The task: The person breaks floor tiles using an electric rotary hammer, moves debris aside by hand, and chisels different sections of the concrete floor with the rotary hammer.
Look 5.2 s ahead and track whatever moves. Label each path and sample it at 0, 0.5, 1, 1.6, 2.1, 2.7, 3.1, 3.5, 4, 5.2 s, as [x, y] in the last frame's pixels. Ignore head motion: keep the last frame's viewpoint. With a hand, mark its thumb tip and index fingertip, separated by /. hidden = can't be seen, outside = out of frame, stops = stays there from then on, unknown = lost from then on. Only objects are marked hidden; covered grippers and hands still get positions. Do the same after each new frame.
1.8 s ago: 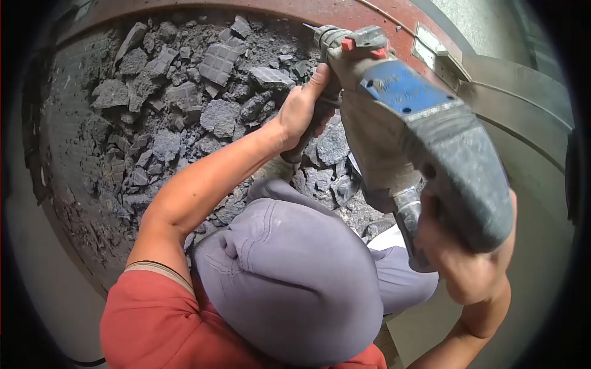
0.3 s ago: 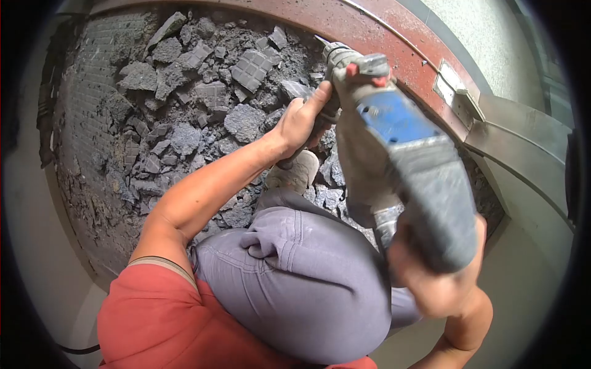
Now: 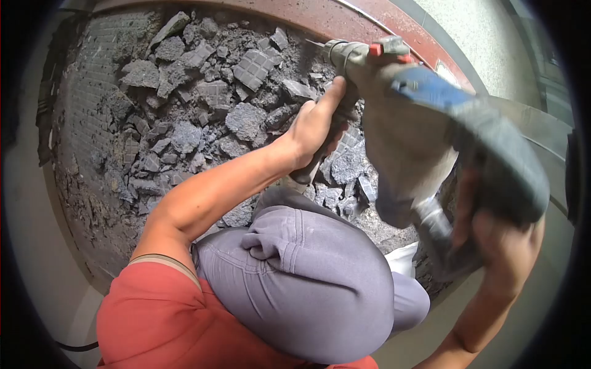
blue and gray rotary hammer: [416, 125] [400, 106] [367, 87] [365, 89] [380, 103] [375, 126] [347, 128] [373, 162] [350, 104] [443, 231]
left hand: [335, 80]/[346, 124] [317, 63]/[329, 111] [288, 49]/[307, 89] [283, 51]/[304, 90] [305, 59]/[316, 104] [303, 88]/[328, 100] [288, 87]/[318, 96] [308, 113]/[322, 140] [315, 75]/[338, 89] [437, 186]/[422, 202]
right hand: [484, 219]/[470, 154] [457, 174]/[446, 125] [424, 134]/[413, 111] [415, 144]/[406, 126] [417, 173]/[411, 147] [412, 229]/[410, 194] [378, 208]/[380, 183] [397, 248]/[401, 220] [405, 188]/[415, 165] [442, 270]/[448, 263]

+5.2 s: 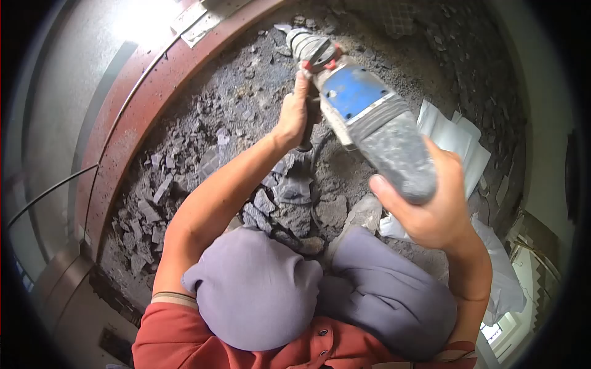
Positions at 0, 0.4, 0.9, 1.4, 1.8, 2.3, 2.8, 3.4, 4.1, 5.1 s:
blue and gray rotary hammer: [353, 101] [318, 97] [299, 89] [318, 122] [294, 96] [300, 111] [275, 120] [289, 113] [398, 132] [403, 122]
left hand: [294, 73]/[322, 99] [279, 70]/[311, 82] [269, 64]/[297, 78] [266, 88]/[305, 101] [275, 80]/[303, 77] [264, 76]/[279, 110] [243, 92]/[281, 103] [257, 85]/[293, 99] [282, 55]/[271, 57] [293, 14]/outside
right hand: [376, 185]/[387, 153] [319, 194]/[331, 153] [284, 171]/[292, 134] [325, 247]/[329, 192] [275, 211]/[280, 165] [290, 208]/[300, 186] [258, 233]/[267, 187] [259, 228]/[271, 189] [446, 198]/[435, 173] [422, 192]/[425, 179]

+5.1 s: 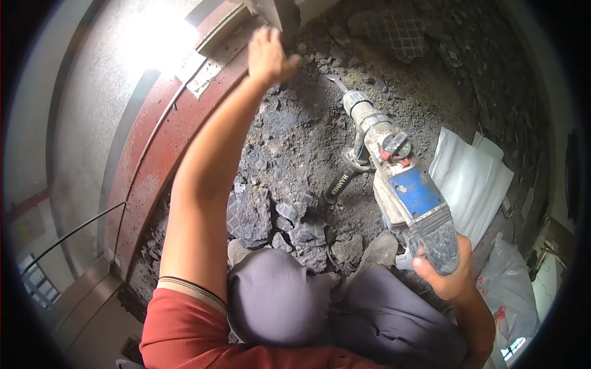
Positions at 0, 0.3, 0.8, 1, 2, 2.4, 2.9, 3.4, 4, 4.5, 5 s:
blue and gray rotary hammer: [406, 184] [403, 187] [414, 178] [423, 186] [389, 95] [392, 82] [397, 111] [404, 78] [384, 101] [386, 132] [374, 91]
left hand: [293, 53]/[276, 30] [307, 70]/[284, 53] [343, 124]/[371, 154] [344, 123]/[376, 143] [314, 76]/[360, 101] [330, 53]/[369, 52] [342, 72]/[376, 72] [408, 83]/[412, 80] [349, 64]/[370, 65] [357, 91]/[367, 90] [353, 66]/[369, 66]
right hand: [417, 261]/[424, 245] [415, 258]/[421, 239] [432, 269]/[439, 238] [434, 296]/[448, 261] [428, 190]/[431, 134] [430, 162]/[431, 130] [421, 211]/[433, 196] [422, 146]/[432, 138] [405, 191]/[423, 171] [406, 222]/[414, 206] [407, 169]/[415, 150]

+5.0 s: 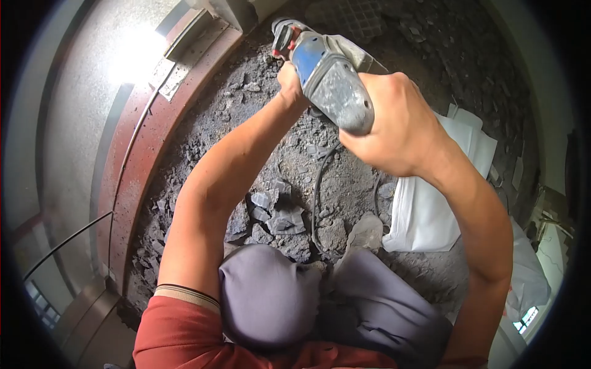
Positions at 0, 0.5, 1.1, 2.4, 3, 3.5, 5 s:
blue and gray rotary hammer: [321, 65] [335, 55] [389, 113] [372, 209] [363, 216] [366, 211] [389, 201]
left hand: [306, 49]/[323, 47] [321, 43]/[335, 43] [320, 74]/[332, 97] [291, 149]/[333, 169] [208, 144]/[186, 127] [188, 125]/[175, 108] [136, 152]/[120, 167]
right hand: [354, 123]/[360, 103] [358, 120]/[376, 105] [420, 165]/[415, 151] [413, 295]/[428, 260] [405, 279]/[413, 259] [407, 271]/[419, 252] [417, 261]/[433, 233]

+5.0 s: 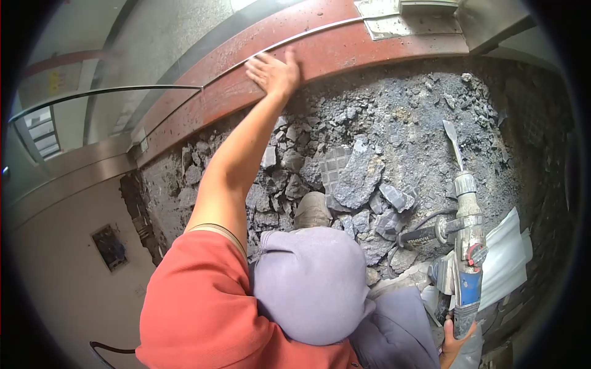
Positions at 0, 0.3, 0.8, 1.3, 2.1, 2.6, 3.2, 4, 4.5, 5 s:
blue and gray rotary hammer: [464, 268] [464, 269] [460, 272] [460, 269] [467, 262] [466, 265] [467, 263] [466, 265] [481, 266] [524, 296]
left hand: [288, 52]/[255, 53] [320, 54]/[288, 41] [445, 65]/[430, 28] [477, 107]/[480, 91] [363, 133]/[350, 99] [239, 101]/[218, 93] [201, 119]/[187, 119] [395, 167]/[397, 135] [329, 232]/[322, 214] [223, 335]/[226, 326]
right hand: [449, 323]/[468, 311] [450, 322]/[466, 311] [449, 320]/[454, 316] [446, 323]/[453, 316] [454, 314]/[467, 302] [451, 314]/[459, 303] [455, 311]/[459, 304] [458, 311]/[466, 299] [475, 314]/[481, 303] [534, 308]/[534, 296]

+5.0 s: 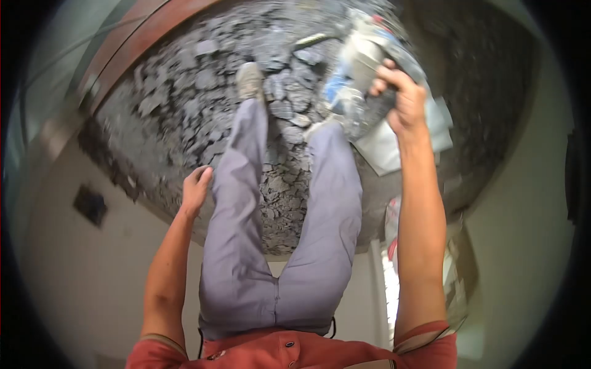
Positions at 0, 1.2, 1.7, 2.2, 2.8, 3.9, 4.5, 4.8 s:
blue and gray rotary hammer: [369, 63] [206, 224] [135, 247] [136, 224] [160, 198] [109, 175] [129, 188] [137, 200]
left hand: [210, 170]/[209, 168] [254, 269]/[263, 265] [236, 271]/[246, 265] [164, 225]/[169, 221] [186, 192]/[193, 192] [136, 162]/[148, 157] [156, 187]/[167, 181] [160, 195]/[171, 192]
right hand: [383, 70]/[382, 66] [208, 233]/[213, 228] [132, 251]/[134, 249] [130, 237]/[131, 232] [146, 221]/[146, 218] [93, 202]/[95, 193] [114, 209]/[116, 206] [123, 220]/[125, 215]

